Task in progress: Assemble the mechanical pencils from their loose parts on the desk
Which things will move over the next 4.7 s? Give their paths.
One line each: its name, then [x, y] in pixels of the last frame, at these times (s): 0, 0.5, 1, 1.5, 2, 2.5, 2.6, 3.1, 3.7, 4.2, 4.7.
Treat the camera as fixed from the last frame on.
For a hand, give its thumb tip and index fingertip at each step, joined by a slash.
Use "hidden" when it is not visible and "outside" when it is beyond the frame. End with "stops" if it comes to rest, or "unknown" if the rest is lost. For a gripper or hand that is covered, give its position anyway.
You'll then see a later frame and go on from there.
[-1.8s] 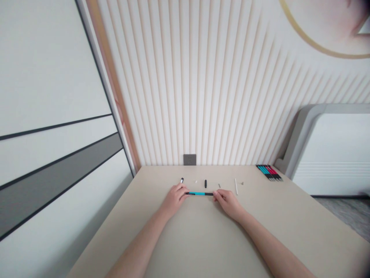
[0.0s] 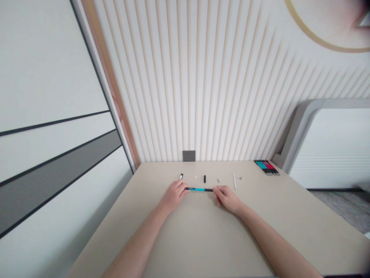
blue and black mechanical pencil: [199, 189] [200, 186] [199, 185] [200, 188] [200, 187] [201, 186] [201, 186] [201, 186] [206, 178] stops
left hand: [188, 191]/[189, 190] [188, 190]/[191, 187] [186, 188]/[187, 187] [189, 190]/[190, 190] [187, 189]/[189, 188] [186, 188]/[188, 187] [186, 189]/[188, 188] [187, 188]/[187, 188] [206, 175]/[206, 162] [210, 180]/[210, 163] [209, 178]/[208, 163]
right hand: [213, 187]/[216, 200] [215, 186]/[213, 192] [213, 189]/[210, 188] [213, 189]/[210, 188] [214, 188]/[211, 187] [215, 187]/[213, 187] [215, 187]/[213, 187] [214, 189]/[212, 189] [207, 190]/[206, 190] [208, 191]/[208, 190] [209, 191]/[206, 187]

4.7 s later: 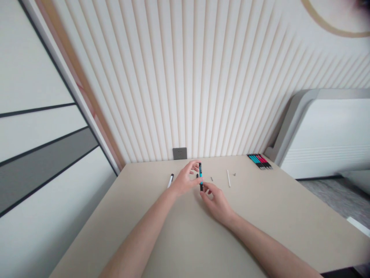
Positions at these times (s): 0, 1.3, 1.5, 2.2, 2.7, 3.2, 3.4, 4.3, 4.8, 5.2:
blue and black mechanical pencil: [201, 177] [226, 157] [245, 159] [252, 159] [252, 159] [251, 158] [251, 161] stops
white pencil barrel with black clip: [171, 181] [171, 181] [171, 181] [171, 181] [171, 181] [171, 181] [171, 181] [173, 182] [174, 179] [180, 181]
left hand: [202, 179]/[200, 163] [188, 178]/[188, 164] [176, 187]/[181, 180] [179, 189]/[181, 189] [179, 190]/[180, 192] [181, 192]/[181, 195] [181, 192]/[181, 196] [168, 185]/[169, 186] [170, 182]/[172, 182] [175, 185]/[179, 181]
right hand: [203, 194]/[200, 189] [228, 172]/[225, 169] [249, 169]/[247, 170] [257, 168]/[258, 170] [259, 168]/[259, 170] [259, 168]/[259, 168] [260, 167]/[259, 168] [215, 177]/[212, 176] [192, 184]/[188, 180] [213, 178]/[213, 178]

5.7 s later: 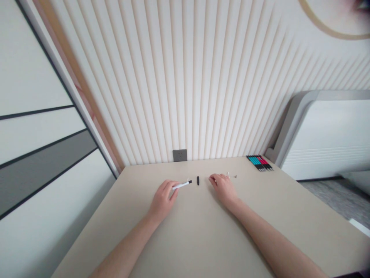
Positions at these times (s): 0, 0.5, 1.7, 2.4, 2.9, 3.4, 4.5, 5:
white pencil barrel with black clip: [182, 185] [184, 190] [188, 190] stops
small metal spring: [212, 181] hidden hidden hidden hidden hidden [199, 185] [207, 184]
left hand: [177, 189]/[179, 186] [182, 191]/[180, 185] [182, 193]/[184, 192] [179, 190]/[181, 189] [180, 192]/[182, 190] stops
right hand: [211, 179]/[210, 182] [192, 197]/[188, 194] [197, 188]/[196, 188] [199, 186]/[197, 187] [199, 188]/[197, 186] [198, 190]/[196, 185] [201, 186]/[199, 184] [210, 183]/[207, 182]

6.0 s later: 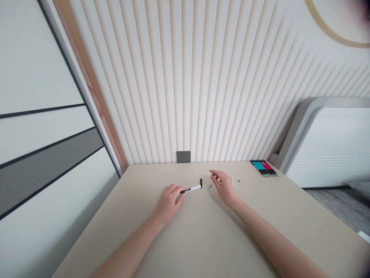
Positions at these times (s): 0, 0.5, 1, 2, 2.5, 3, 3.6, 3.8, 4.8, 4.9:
thin white refill tube: [233, 181] [233, 181] [233, 181] [225, 181] [221, 181] [210, 188] [209, 188] [209, 188] [208, 191] [208, 191]
right hand: [211, 177]/[208, 174] [206, 188]/[204, 188] [211, 185]/[207, 183] [232, 185]/[227, 181] [224, 184]/[218, 182] [215, 190]/[212, 190] [215, 190]/[211, 190] [215, 190]/[211, 190] [211, 194]/[207, 190] [211, 193]/[208, 193]

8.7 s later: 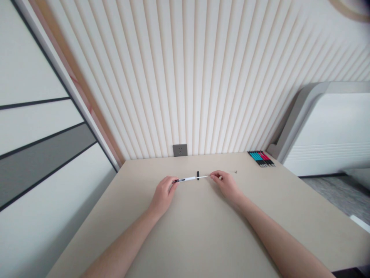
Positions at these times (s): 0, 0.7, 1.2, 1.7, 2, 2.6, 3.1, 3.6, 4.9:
black pencil grip section: [198, 175] [198, 175] [198, 175] [198, 175] [198, 175] [198, 175] [198, 175] [198, 175] [217, 172]
small metal spring: hidden hidden [210, 173] [208, 173] [209, 173] [206, 180] [204, 182] [204, 181] [203, 174]
right hand: [212, 176]/[210, 176] [218, 168]/[215, 170] [214, 172]/[211, 172] [210, 177]/[207, 174] [211, 176]/[209, 172] [208, 181]/[206, 177] [207, 182]/[205, 179] [207, 182]/[204, 178] [216, 174]/[214, 173]

